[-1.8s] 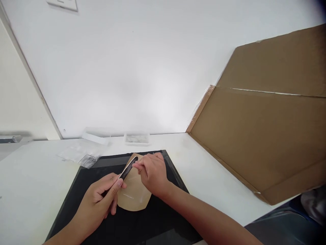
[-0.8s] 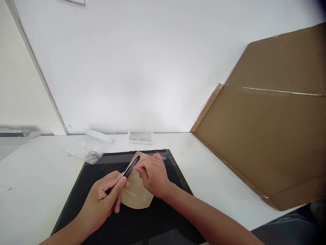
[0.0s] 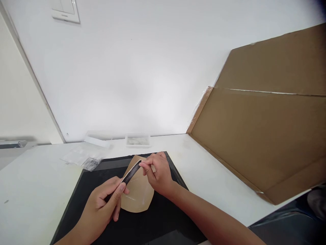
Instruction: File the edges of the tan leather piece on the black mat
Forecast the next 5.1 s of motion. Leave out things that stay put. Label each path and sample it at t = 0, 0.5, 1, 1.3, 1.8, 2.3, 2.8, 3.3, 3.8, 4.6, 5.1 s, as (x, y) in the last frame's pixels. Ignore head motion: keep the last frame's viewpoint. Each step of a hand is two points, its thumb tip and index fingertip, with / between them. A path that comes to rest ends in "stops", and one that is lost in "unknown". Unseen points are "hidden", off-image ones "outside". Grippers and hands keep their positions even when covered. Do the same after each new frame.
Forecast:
black nail file: (124, 181) (125, 180) (124, 180) (124, 179) (108, 164) (96, 165) (99, 166) (102, 167) (110, 172) (123, 180) (124, 181)
clear artificial nail tip: (140, 163) (134, 170) (138, 163) (137, 164) hidden hidden hidden hidden hidden (140, 166) (136, 168)
left hand: (125, 186)/(128, 193) (126, 185)/(126, 197) (125, 185)/(127, 192) (125, 185)/(126, 193) (109, 167)/(111, 170) (100, 161)/(102, 161) (103, 163)/(104, 165) (106, 166)/(107, 165) unknown
right hand: (142, 162)/(145, 168) (135, 169)/(141, 172) (138, 164)/(143, 169) (138, 164)/(143, 169) (179, 139)/(175, 147) (171, 142)/(171, 149) (179, 141)/(178, 146) (175, 140)/(175, 147) (166, 141)/(168, 147) (141, 167)/(146, 169) (137, 167)/(142, 170)

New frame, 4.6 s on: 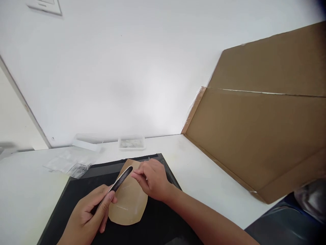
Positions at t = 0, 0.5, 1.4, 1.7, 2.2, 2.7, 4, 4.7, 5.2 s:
clear artificial nail tip: (131, 172) (127, 174) (128, 170) (127, 172) (124, 179) (121, 182) (129, 170) (128, 173) (123, 180)
left hand: (114, 198)/(114, 205) (117, 199)/(115, 207) (115, 198)/(114, 209) (115, 197)/(115, 208) (115, 198)/(115, 210) stops
right hand: (133, 174)/(138, 175) (128, 174)/(134, 177) (126, 176)/(132, 180) (125, 176)/(131, 179) (126, 178)/(132, 182) (124, 180)/(131, 183) (128, 173)/(134, 179) (127, 175)/(133, 181) (125, 179)/(131, 184)

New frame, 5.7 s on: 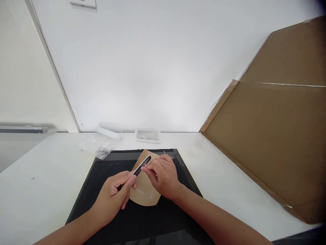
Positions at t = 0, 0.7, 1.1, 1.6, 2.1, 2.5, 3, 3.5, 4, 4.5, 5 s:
clear artificial nail tip: (143, 166) (148, 160) (148, 161) (145, 164) (145, 165) (148, 161) (148, 161) (147, 161) (144, 166) stops

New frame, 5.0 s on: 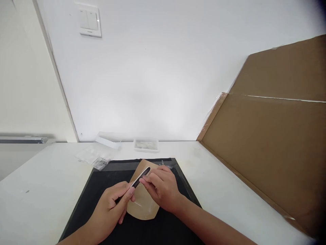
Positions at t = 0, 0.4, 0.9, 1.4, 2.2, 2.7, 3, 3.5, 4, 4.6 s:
clear artificial nail tip: (141, 178) (149, 167) (157, 166) (150, 170) hidden hidden hidden hidden hidden hidden
left hand: (134, 189)/(133, 203) (133, 190)/(132, 204) (134, 192)/(133, 205) (132, 192)/(132, 204) (132, 192)/(133, 203) (131, 192)/(137, 189) (130, 192)/(138, 186) (130, 190)/(137, 185) (130, 190)/(135, 192) (131, 190)/(137, 189)
right hand: (144, 178)/(149, 183) (151, 169)/(154, 176) (157, 167)/(159, 170) (151, 170)/(156, 175) (165, 157)/(167, 162) (182, 151)/(183, 150) (179, 155)/(178, 155) (176, 154)/(171, 153) (178, 154)/(175, 153) (170, 160)/(167, 155)

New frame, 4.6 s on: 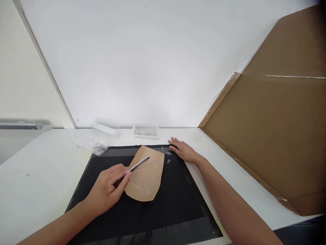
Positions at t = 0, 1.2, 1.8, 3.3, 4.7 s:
clear artificial nail tip: hidden hidden hidden (170, 153) (177, 148)
right hand: (170, 147)/(167, 141) (170, 148)/(167, 146) (171, 165)/(165, 150) (170, 154)/(172, 151) (181, 149)/(178, 149)

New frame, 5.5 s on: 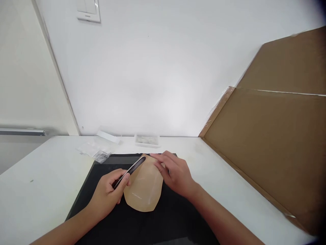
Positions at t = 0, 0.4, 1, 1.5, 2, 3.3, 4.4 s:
black nail file: (129, 172) (131, 175) (134, 179) stops
clear artificial nail tip: (161, 168) (145, 178) (144, 172) (146, 169) (146, 167) (148, 164) (145, 169)
left hand: (129, 176)/(128, 186) (131, 178)/(130, 188) (134, 183)/(134, 195) (134, 186)/(135, 197) stops
right hand: (158, 164)/(151, 157) (145, 179)/(150, 178) (145, 171)/(149, 174) (148, 167)/(151, 172) (147, 168)/(151, 173) (148, 165)/(153, 171) (146, 169)/(152, 173)

